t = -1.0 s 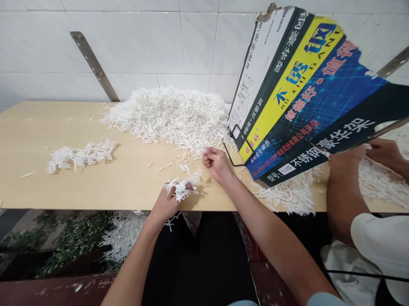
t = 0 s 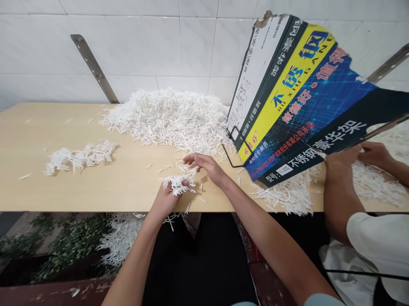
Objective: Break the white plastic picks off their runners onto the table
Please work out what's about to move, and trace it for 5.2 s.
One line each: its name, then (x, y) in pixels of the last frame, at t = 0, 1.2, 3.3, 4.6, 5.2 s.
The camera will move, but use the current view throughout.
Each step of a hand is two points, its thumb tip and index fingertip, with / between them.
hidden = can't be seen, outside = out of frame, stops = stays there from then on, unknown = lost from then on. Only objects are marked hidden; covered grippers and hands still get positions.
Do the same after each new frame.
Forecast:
bunch of white plastic runners with picks: (178, 184) hidden hidden (182, 175) (190, 173)
right hand: (192, 159)/(185, 162) (197, 158)/(191, 173) (177, 151)/(169, 156) (196, 153)/(194, 150) (195, 154)/(197, 163)

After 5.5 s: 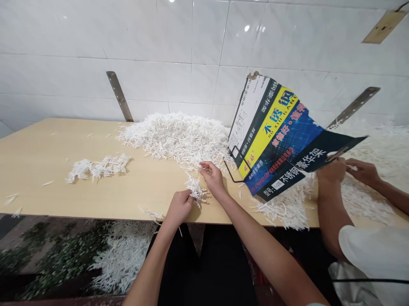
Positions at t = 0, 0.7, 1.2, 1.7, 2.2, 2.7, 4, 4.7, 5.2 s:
bunch of white plastic runners with picks: (196, 190) (198, 198) (198, 201) (196, 197) (187, 184) (189, 184) (190, 185) (189, 185) (194, 186)
left hand: (192, 196)/(193, 204) (196, 203)/(191, 211) (195, 209)/(186, 211) (196, 203)/(189, 208) (195, 188)/(193, 199) (193, 184)/(194, 195) (192, 185)/(193, 195) stops
right hand: (201, 167)/(199, 166) (196, 171)/(194, 166) (191, 188)/(192, 194) (214, 163)/(211, 170) (191, 184)/(191, 185) (200, 177)/(198, 178) (196, 178)/(191, 171) (193, 181)/(192, 177) (200, 178)/(200, 174)

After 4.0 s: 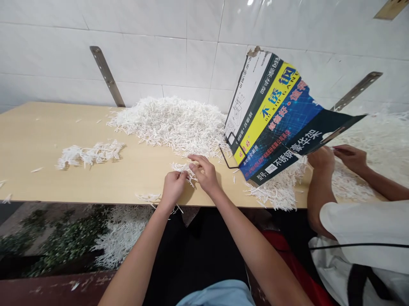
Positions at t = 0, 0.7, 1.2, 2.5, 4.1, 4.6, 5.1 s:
bunch of white plastic runners with picks: (185, 171) (183, 171) (188, 172) (178, 172) (176, 169) (174, 170) (181, 173)
left hand: (186, 171)/(187, 181) (187, 172)/(187, 183) (189, 172)/(186, 184) (181, 170)/(184, 179) (181, 168)/(181, 178) (180, 170)/(179, 183) (185, 172)/(187, 180)
right hand: (191, 164)/(186, 157) (188, 167)/(187, 163) (195, 164)/(195, 161) (209, 158)/(203, 158) (187, 167)/(184, 162) (183, 171)/(187, 178) (210, 153)/(205, 165)

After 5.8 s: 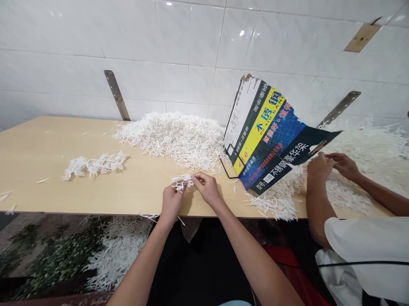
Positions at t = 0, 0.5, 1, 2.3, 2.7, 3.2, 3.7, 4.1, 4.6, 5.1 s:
bunch of white plastic runners with picks: (182, 182) (191, 183) (181, 181) (181, 182) (191, 182) (186, 184) (194, 185) (184, 185) (173, 183) (176, 184)
left hand: (187, 182)/(189, 184) (193, 184)/(194, 187) (186, 180)/(187, 187) (188, 179)/(188, 181) (197, 182)/(196, 189) (192, 183)/(193, 190) (198, 185)/(198, 193) (193, 184)/(192, 188) (183, 177)/(185, 183) (188, 180)/(188, 187)
right hand: (192, 178)/(190, 180) (204, 169)/(205, 174) (200, 171)/(195, 167) (202, 173)/(200, 160) (200, 173)/(200, 176) (210, 165)/(208, 167) (197, 174)/(195, 176) (210, 166)/(208, 165) (198, 176)/(196, 177) (196, 176)/(194, 178)

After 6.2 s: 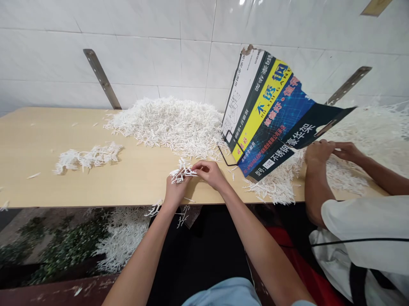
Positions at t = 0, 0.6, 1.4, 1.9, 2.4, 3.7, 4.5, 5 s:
left hand: (193, 173)/(194, 170) (187, 175)/(191, 171) (185, 177)/(192, 174) (190, 177)/(192, 179) (191, 179)/(193, 176) (190, 177)/(191, 178) (191, 177)/(191, 182) (188, 181)/(189, 181)
right hand: (194, 171)/(191, 171) (219, 151)/(186, 164) (189, 175)/(190, 170) (195, 170)/(194, 170) (203, 161)/(204, 158) (193, 172)/(191, 172) (195, 169)/(195, 171) (196, 169)/(197, 172)

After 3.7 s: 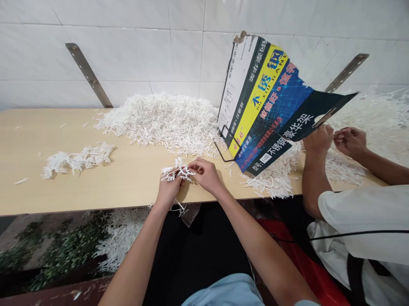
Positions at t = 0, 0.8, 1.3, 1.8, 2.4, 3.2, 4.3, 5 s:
bunch of white plastic runners with picks: (178, 172) (179, 172) (178, 173) (178, 176) (179, 174) (179, 172) (190, 177) (188, 175)
left hand: (185, 175)/(186, 176) (187, 175)/(187, 180) (184, 179)/(184, 179) (182, 178)/(186, 177) (183, 177)/(186, 179) (187, 175)/(187, 176) (193, 181)/(194, 182) (194, 174)/(184, 185)
right hand: (188, 170)/(186, 170) (190, 167)/(190, 169) (191, 166)/(192, 170) (185, 173)/(182, 171) (191, 170)/(189, 172) (200, 161)/(195, 159) (191, 168)/(193, 167) (195, 167)/(190, 165)

